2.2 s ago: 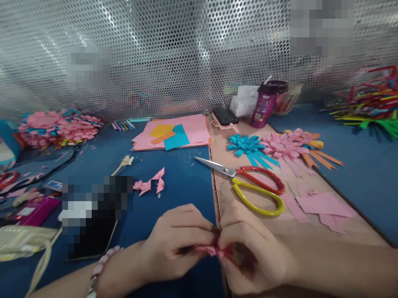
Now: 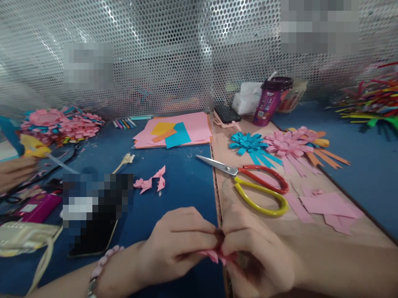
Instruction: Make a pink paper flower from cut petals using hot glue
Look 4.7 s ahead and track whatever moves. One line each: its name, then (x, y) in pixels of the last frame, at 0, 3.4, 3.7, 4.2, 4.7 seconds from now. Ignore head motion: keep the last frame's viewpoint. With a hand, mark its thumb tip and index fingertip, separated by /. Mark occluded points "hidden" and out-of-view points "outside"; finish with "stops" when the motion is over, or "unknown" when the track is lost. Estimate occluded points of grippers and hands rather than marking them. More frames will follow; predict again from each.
pink paper flower: (215, 256) (143, 144) (151, 156) (169, 158) (169, 158)
yellow hot glue gun: (34, 149) hidden hidden (251, 217) (255, 220)
left hand: (217, 255)/(225, 250) (154, 146)/(154, 150) (156, 148)/(159, 147) (169, 161)/(171, 162) (170, 161)/(174, 161)

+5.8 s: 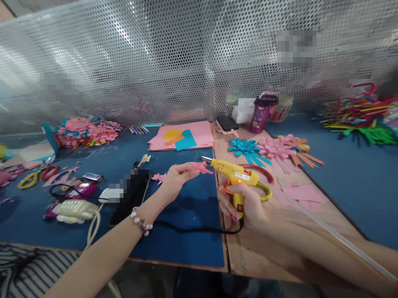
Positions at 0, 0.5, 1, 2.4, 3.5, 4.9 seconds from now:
pink paper flower: (200, 167) (201, 169) (198, 166) (196, 163) (191, 159) hidden
yellow hot glue gun: (236, 176) (238, 176) (237, 177) (237, 177) (238, 177) (237, 190)
left hand: (200, 172)/(203, 170) (200, 173)/(203, 171) (198, 169)/(199, 169) (196, 167)/(197, 166) (190, 163)/(191, 163) unknown

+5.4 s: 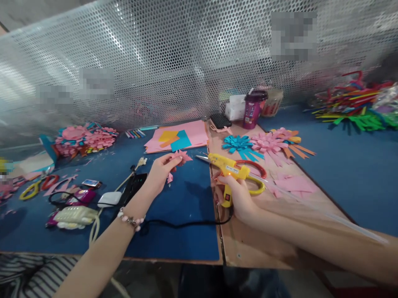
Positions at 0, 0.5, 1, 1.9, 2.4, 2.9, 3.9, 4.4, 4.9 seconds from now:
pink paper flower: (181, 157) (196, 175) (198, 184) (184, 170) stops
yellow hot glue gun: (228, 170) (224, 171) (224, 173) (225, 177) (222, 183) (222, 185) (223, 186) (224, 188) (222, 189)
left hand: (182, 157)/(183, 159) (198, 178)/(198, 180) (202, 186)/(199, 188) (188, 169)/(188, 170) (186, 168)/(186, 168) (185, 169)/(186, 169) (184, 169)/(186, 169) stops
right hand: (219, 177)/(216, 178) (208, 177)/(212, 176) (208, 180)/(212, 179) (211, 182)/(210, 186) (209, 193)/(209, 196) (212, 198)/(214, 201) (213, 200)/(217, 204) (214, 200)/(219, 204) (211, 197)/(211, 195)

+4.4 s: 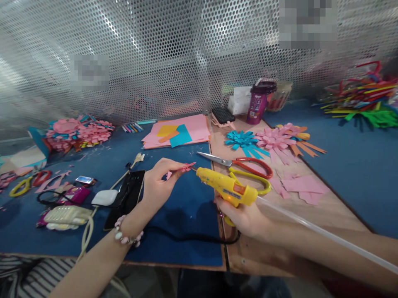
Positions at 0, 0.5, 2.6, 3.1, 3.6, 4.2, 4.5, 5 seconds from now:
pink paper flower: (187, 168) (187, 168) (131, 154) (121, 148) (127, 148) (154, 156) (166, 160) (173, 166)
yellow hot glue gun: (228, 190) (226, 191) hidden hidden (85, 164) stops
folded pink paper petal: (169, 175) (169, 175) (169, 175) (169, 175) (169, 175) (168, 176) (186, 171) (192, 182)
left hand: (184, 169)/(187, 168) (186, 171)/(188, 171) (131, 147)/(128, 154) (119, 142)/(118, 147) (124, 144)/(125, 148) (154, 150)/(154, 153) (165, 156)/(166, 156) (171, 161)/(173, 161)
right hand: (218, 202)/(223, 206) (214, 198)/(214, 197) unknown

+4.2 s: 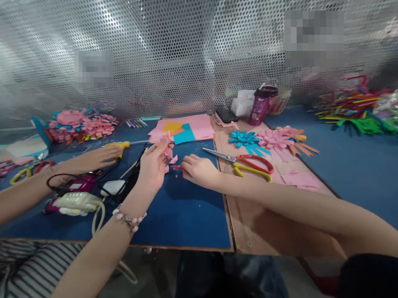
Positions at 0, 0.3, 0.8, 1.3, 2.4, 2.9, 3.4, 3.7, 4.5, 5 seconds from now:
pink paper flower: (168, 147) (178, 151) (184, 157) (184, 157) (188, 157) (200, 169) (202, 172) (202, 172) (201, 169) (205, 171)
folded pink paper petal: (177, 168) (196, 162) (202, 172) (201, 173) (203, 175) (213, 163) (212, 165) (212, 166) (208, 163) (212, 169)
left hand: (169, 141)/(168, 144) (177, 147)/(178, 147) (183, 153)/(184, 153) (183, 152)/(185, 153) (187, 154)/(189, 154) (203, 166)/(200, 171) (205, 169)/(204, 173) (205, 169)/(205, 173) (203, 167)/(203, 170) (206, 174)/(207, 175)
right hand: (183, 169)/(183, 170) (206, 163)/(202, 166) (212, 180)/(210, 181) (211, 183)/(207, 182) (208, 178)/(204, 177) (218, 162)/(219, 160) (216, 163)/(219, 162) (214, 166)/(216, 166) (212, 168)/(214, 155) (213, 172)/(211, 171)

